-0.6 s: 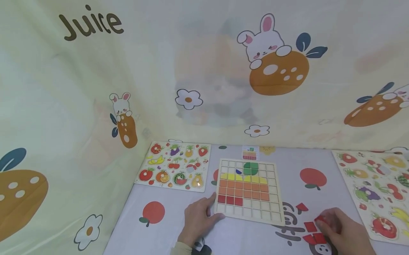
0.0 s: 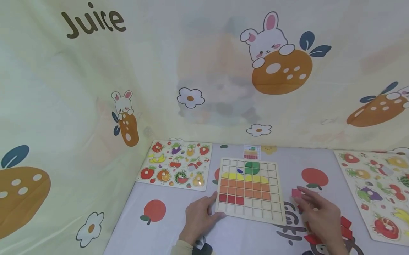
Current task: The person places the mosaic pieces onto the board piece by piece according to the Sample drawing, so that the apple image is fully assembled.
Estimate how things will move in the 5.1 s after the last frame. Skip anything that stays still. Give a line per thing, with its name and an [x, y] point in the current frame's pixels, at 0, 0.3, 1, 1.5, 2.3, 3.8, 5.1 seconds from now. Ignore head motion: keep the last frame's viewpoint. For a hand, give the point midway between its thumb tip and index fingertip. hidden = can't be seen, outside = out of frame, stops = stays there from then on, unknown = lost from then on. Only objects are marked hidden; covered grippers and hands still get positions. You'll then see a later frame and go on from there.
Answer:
red square tile: [297, 193] [273, 194] [250, 201] stops
red square tile: [312, 226] [312, 226] [312, 226] [312, 226] [312, 226] [308, 227] [306, 216]
red quarter-circle tile: [311, 239] [311, 239] [311, 239] [311, 239] [311, 239] [311, 239] [308, 224]
right hand: [301, 190] [277, 190] [254, 198] [254, 197] [255, 199] [314, 232] [305, 218]

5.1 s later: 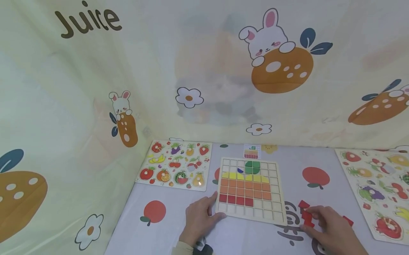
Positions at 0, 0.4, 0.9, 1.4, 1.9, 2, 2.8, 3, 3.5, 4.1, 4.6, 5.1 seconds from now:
red square tile: [307, 216] [308, 216] [306, 215] [307, 216] [304, 211] [304, 211] [306, 215] [307, 214] [301, 208] [278, 196] [260, 201] [258, 203]
red quarter-circle tile: [304, 205] [304, 205] [304, 205] [304, 205] [295, 207] stops
right hand: [306, 218] [307, 216] [308, 215] [308, 203] [302, 207] [302, 207] [301, 214] [302, 215] [298, 204] [281, 192] [264, 199] [263, 200]

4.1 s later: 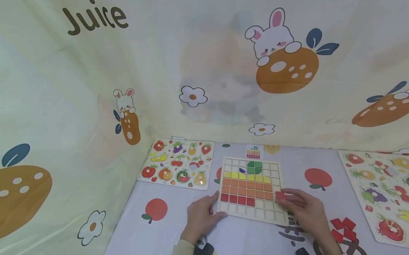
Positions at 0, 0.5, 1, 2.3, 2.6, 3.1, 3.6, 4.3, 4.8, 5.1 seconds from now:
red square tile: [280, 196] [261, 202] stops
red square tile: [337, 224] [337, 224] [337, 224] [337, 224] [337, 224] [334, 221] [327, 216] [312, 207] [281, 203] [272, 204]
right hand: [283, 193] [265, 199] [264, 201] [313, 206] [337, 219] [334, 222] [327, 218] [312, 204] [284, 201] [276, 202]

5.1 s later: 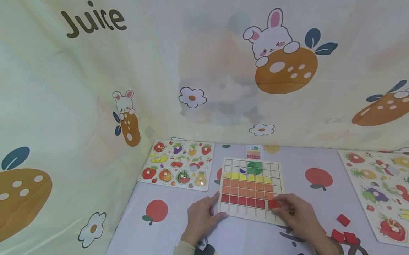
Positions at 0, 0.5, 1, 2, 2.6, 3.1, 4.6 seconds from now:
red quarter-circle tile: [298, 209] [298, 209] [298, 209] [298, 209] [298, 209] [298, 210] [237, 200]
right hand: [277, 202] [274, 203] [275, 203] [312, 219] [303, 208] [300, 208] [243, 200]

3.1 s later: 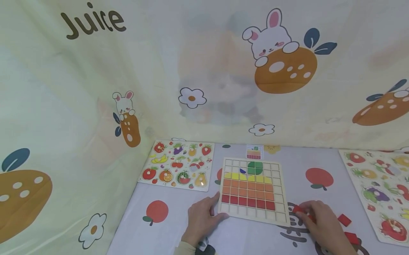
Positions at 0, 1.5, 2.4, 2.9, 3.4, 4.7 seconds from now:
red quarter-circle tile: [298, 210] [237, 201] [225, 207] stops
right hand: [301, 208] [243, 200] [230, 206] [230, 206] [230, 206] [242, 200]

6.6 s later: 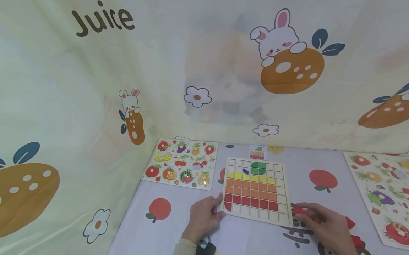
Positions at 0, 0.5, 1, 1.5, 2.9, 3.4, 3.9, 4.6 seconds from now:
red square tile: [298, 210] [262, 200] [242, 203] [238, 207] stops
red square tile: [342, 240] [342, 240] [342, 240] [342, 240] hidden [343, 238] [330, 225] [313, 208]
right hand: [300, 205] [266, 197] [248, 203] [243, 207] [304, 210] [335, 241] unknown

